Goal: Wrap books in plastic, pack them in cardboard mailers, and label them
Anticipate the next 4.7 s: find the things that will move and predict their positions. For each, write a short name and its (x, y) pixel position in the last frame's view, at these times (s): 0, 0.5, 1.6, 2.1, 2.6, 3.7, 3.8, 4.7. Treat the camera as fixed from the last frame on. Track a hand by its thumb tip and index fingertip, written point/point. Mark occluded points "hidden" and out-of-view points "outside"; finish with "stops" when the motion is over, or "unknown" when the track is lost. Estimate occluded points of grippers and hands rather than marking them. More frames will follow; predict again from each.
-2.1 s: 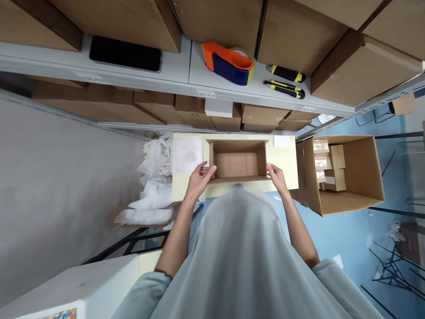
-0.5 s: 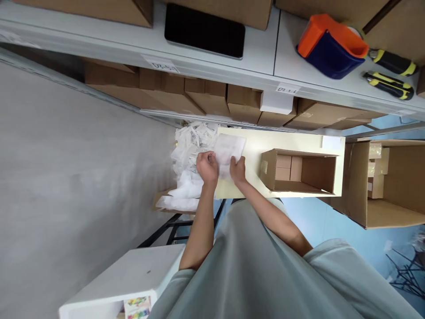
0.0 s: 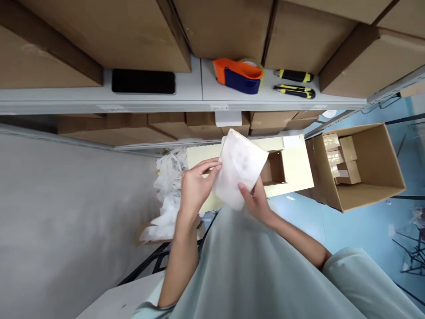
small brown cardboard box: (274, 168) (274, 168) (255, 172) (254, 172) (255, 170) (250, 170) (248, 166) (249, 157)
book in white plastic wrap: (239, 168) (288, 152) (266, 177) (264, 178) (264, 178) hidden hidden hidden
left hand: (219, 164)/(221, 165) (262, 155)/(255, 153) (253, 173)/(255, 173) (247, 187)/(236, 171) (246, 168)/(228, 155) (228, 170)/(226, 169) (225, 163)/(225, 163) (228, 52)/(230, 68)
right hand: (240, 183)/(243, 168) (282, 156)/(278, 154) (284, 172)/(280, 165) (281, 171)/(277, 166) (276, 173)/(279, 161) (271, 168)/(266, 167) unknown

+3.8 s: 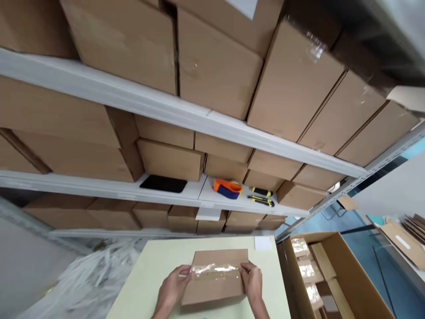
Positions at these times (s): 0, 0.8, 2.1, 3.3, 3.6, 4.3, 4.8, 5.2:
small brown cardboard box: (216, 276) (224, 264) stops
orange and blue tape dispenser: (228, 189) (229, 188) (222, 222) (213, 285) (220, 269) (215, 259) (207, 261) (208, 264)
left hand: (191, 270)/(191, 270) (226, 187)/(225, 192) (196, 225)/(202, 210) (182, 276)/(188, 277) (185, 273)/(189, 273) (189, 269)/(192, 269) (192, 270)/(193, 269) (193, 267)/(194, 265)

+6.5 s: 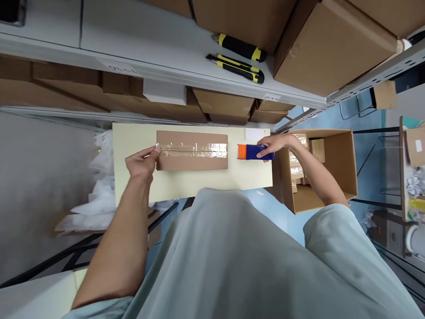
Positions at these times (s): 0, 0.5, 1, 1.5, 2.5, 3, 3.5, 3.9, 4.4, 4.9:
small brown cardboard box: (193, 151) (193, 151) (193, 151) (193, 151) hidden hidden (193, 152) (204, 151) (202, 155) (193, 151)
orange and blue tape dispenser: (255, 152) (242, 154) (251, 155) (177, 46) (142, 28) stops
left hand: (164, 142)/(159, 151) (163, 152)/(162, 150) (162, 151)/(157, 148) (120, 61)/(128, 32) unknown
right hand: (256, 161)/(262, 158) (249, 162)/(251, 158) (249, 164)/(253, 160) (155, 62)/(168, 52) unknown

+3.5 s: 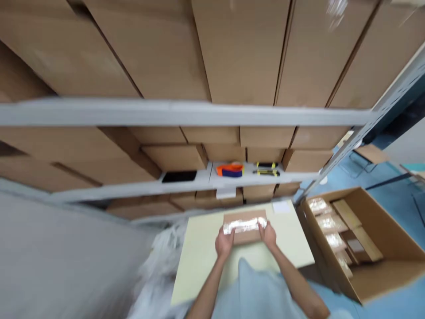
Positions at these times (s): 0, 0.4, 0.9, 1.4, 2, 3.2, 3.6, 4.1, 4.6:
small brown cardboard box: (245, 227) (249, 227) (248, 230) (241, 228) (237, 233) stops
orange and blue tape dispenser: (230, 170) (230, 170) (230, 170) (230, 170) (230, 171) (260, 245) (280, 248) (292, 247) (285, 236)
left hand: (234, 228)/(232, 226) (235, 230)/(228, 231) (235, 233)/(230, 231) (223, 253)/(221, 253) (217, 185)/(218, 188) (251, 235)/(248, 225) (278, 237)/(277, 238) (254, 266)/(253, 269) (248, 254)/(248, 256)
right hand: (259, 222)/(264, 222) (265, 224)/(271, 220) (265, 226)/(266, 224) (265, 247)/(263, 245) (230, 177)/(232, 169) (260, 257)/(262, 250) (287, 257)/(285, 250) (296, 256)/(297, 250) (286, 248)/(285, 240)

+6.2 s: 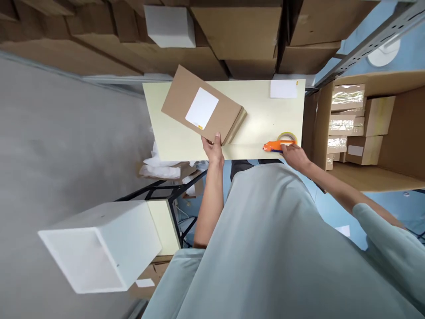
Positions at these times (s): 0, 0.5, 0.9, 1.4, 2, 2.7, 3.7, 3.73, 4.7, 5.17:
small brown cardboard box: (203, 106) (203, 110) (202, 113) (210, 118) (210, 119) (206, 126) (208, 125) (208, 126) (195, 126) (182, 150)
orange and blue tape dispenser: (280, 144) (265, 95) (244, 129) (238, 148) (264, 88) (242, 148) (262, 119) (262, 119) (230, 79) (194, 34)
right hand: (279, 151)/(281, 147) (273, 103)/(269, 92) (253, 133)/(247, 131) (245, 153)/(239, 151) (274, 95)/(267, 88) (251, 152)/(243, 148) (266, 128)/(266, 121) (265, 128)/(265, 122) unknown

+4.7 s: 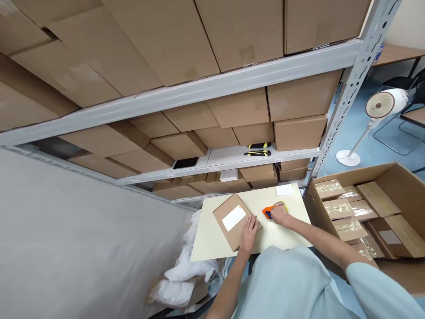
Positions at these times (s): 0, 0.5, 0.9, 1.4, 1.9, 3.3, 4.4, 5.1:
small brown cardboard box: (234, 219) (232, 225) (232, 225) (238, 214) (247, 212) (233, 209) (239, 223) (251, 208)
orange and blue tape dispenser: (254, 189) (242, 178) (223, 154) (230, 157) stops
left hand: (254, 229)/(260, 223) (245, 201)/(239, 188) (228, 177)/(230, 172) (257, 222)/(258, 224) (255, 224)/(256, 226) unknown

